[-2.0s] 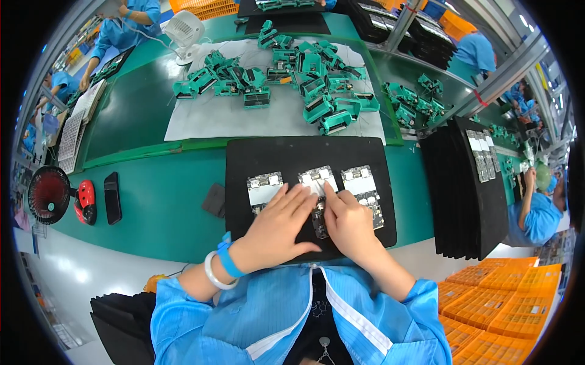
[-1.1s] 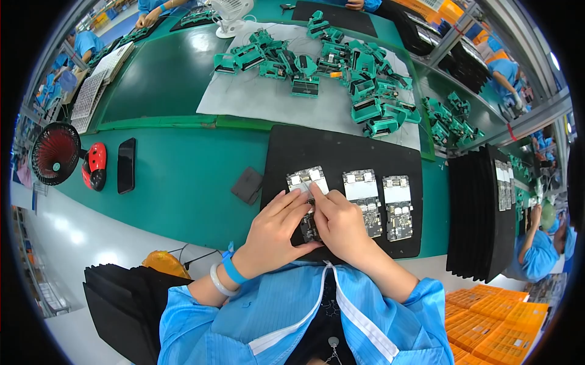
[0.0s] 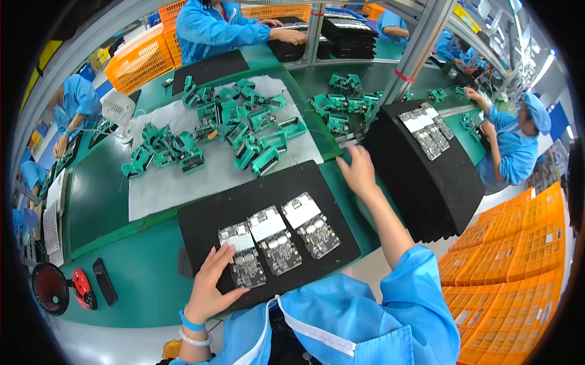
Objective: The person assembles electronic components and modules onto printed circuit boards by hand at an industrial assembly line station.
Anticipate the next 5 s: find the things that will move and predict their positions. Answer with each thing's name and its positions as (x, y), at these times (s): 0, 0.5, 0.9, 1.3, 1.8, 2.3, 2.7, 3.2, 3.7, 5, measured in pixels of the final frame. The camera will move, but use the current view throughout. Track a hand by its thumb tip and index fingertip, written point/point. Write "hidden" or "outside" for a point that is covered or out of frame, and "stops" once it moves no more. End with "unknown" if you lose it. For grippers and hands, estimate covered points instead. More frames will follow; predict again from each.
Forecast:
circuit board with white label: (242, 254) (246, 256) (246, 256) (246, 256) (246, 256) (246, 256) (245, 246) (237, 264) (232, 271) (241, 277)
small dark square pad: (185, 263) (185, 263) (185, 263) (185, 263) (188, 267) (195, 234) (219, 267) (244, 294) (239, 301) (231, 260)
green plastic printer module: hidden (331, 107) (332, 91) (217, 111) (199, 168) (217, 230) (258, 155) (225, 216) (217, 225) (211, 234)
left hand: (247, 291)/(234, 250) (247, 291)/(233, 253) (247, 288)/(235, 253) (247, 285)/(234, 252) (193, 274)/(177, 262) (188, 238)/(199, 210) (258, 280)/(248, 275) (244, 304)/(232, 300) (242, 309)/(228, 307) (231, 274)/(226, 261)
right hand: (342, 158)/(349, 144) (340, 120)/(323, 105) (340, 102)/(335, 96) (247, 127)/(232, 115) (205, 167)/(194, 157) (231, 236)/(203, 194) (268, 173)/(260, 154) (235, 229)/(231, 214) (228, 238)/(224, 222) (225, 241)/(218, 227)

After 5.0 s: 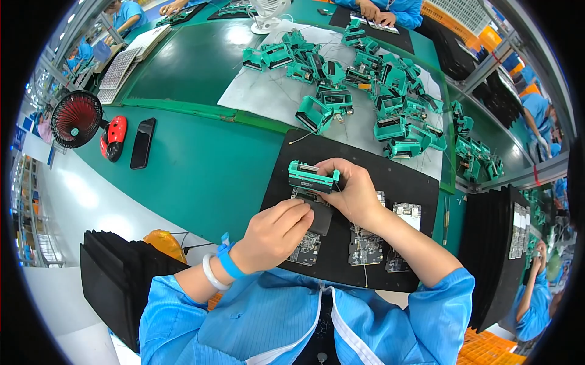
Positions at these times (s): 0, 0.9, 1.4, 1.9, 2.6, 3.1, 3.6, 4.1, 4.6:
circuit board with white label: (307, 237) (306, 239) (305, 239) (286, 217) stops
circuit board with white label: (367, 235) (367, 235) (367, 235) (367, 235) (367, 235) (364, 216) (355, 221) (355, 222) (356, 237)
small dark square pad: (316, 217) (319, 216) (322, 214) (288, 199) (395, 201) (383, 279) (366, 276) (366, 274) (375, 226)
green plastic printer module: (314, 114) (314, 114) (314, 114) (322, 109) (409, 187) (449, 173) (371, 181) (366, 180) (362, 180)
left hand: (301, 228)/(309, 215) (307, 219)/(310, 212) (306, 222)/(311, 215) (282, 205)/(285, 195) (377, 201)/(382, 183) (372, 277)/(366, 265) (350, 281)/(341, 272) (348, 280)/(340, 270) (340, 232)/(365, 214)
right hand: (314, 192)/(319, 174) (316, 191)/(317, 175) (331, 191)/(317, 162) (325, 119)/(328, 110) (507, 155)/(502, 129) (439, 189)/(440, 169) (366, 195)/(375, 182) stops

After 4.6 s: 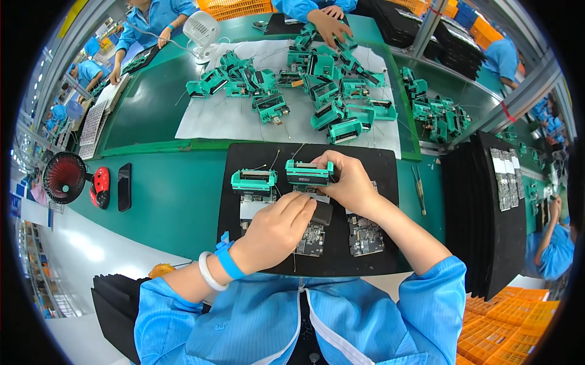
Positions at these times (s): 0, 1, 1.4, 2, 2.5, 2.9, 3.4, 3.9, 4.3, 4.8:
circuit board with white label: (312, 228) (312, 228) (312, 227) (312, 212) stops
circuit board with white label: (366, 227) (366, 227) (366, 227) (366, 227) (366, 227) (360, 212) (353, 226) (352, 225) (353, 225) (353, 236)
small dark square pad: (320, 213) (323, 207) (324, 206) (298, 179) (330, 176) (379, 263) (349, 271) (349, 271) (349, 270) (371, 225)
green plastic printer module: (345, 130) (345, 130) (366, 122) (404, 108) (370, 180) (427, 164) (364, 182) (365, 182) (363, 179) (358, 181)
left hand: (295, 226)/(312, 204) (306, 211)/(307, 206) (304, 220)/(309, 211) (283, 181)/(289, 169) (316, 177)/(335, 155) (365, 268)/(355, 258) (338, 275)/(329, 266) (338, 275)/(332, 265) (339, 274)/(326, 264) (345, 227)/(358, 215)
right hand: (316, 186)/(321, 174) (315, 184)/(317, 168) (324, 166)/(326, 140) (395, 99)/(399, 97) (372, 199)/(361, 178) (423, 179)/(422, 167) (366, 196)/(365, 179) stops

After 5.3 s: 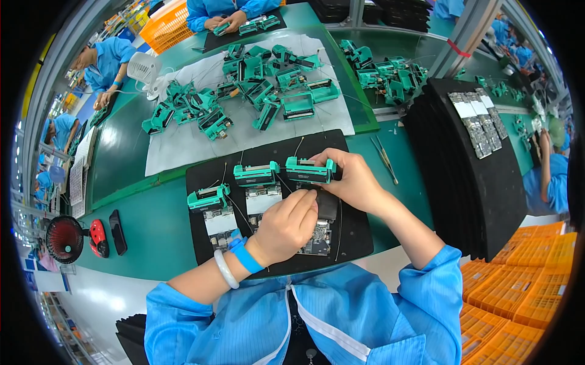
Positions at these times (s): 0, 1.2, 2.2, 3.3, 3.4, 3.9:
circuit board with white label: (220, 228) (220, 228) (220, 228) (219, 235) (213, 233) (133, 239)
circuit board with white label: (263, 208) (263, 208) (263, 208) (278, 230) (272, 229) (171, 221)
circuit board with white label: (317, 226) (314, 217) (314, 217) (316, 220) (312, 222) (202, 203)
small dark square pad: (325, 205) (308, 224) (164, 171) (175, 222) (175, 222) hidden
black foam tray: (277, 203) (277, 203) (277, 203) (277, 209) (273, 207) (191, 197)
green plastic printer module: (208, 198) (208, 198) (208, 198) (206, 184) (202, 184) (111, 200)
green plastic printer module: (256, 173) (256, 173) (256, 173) (261, 174) (255, 174) (155, 176)
green plastic printer module: (310, 170) (313, 162) (309, 160) (300, 166) (293, 166) (187, 153)
left hand: (310, 213)/(310, 207) (282, 234)/(285, 222) (158, 173)/(170, 162) (192, 228)/(193, 210) (190, 225)/(195, 205) (138, 239)/(138, 220)
right hand: (318, 183)/(316, 164) (329, 180)/(330, 148) (364, 141)/(362, 132) (369, 206)/(366, 191) (362, 204)/(358, 191) (254, 211)/(241, 146)

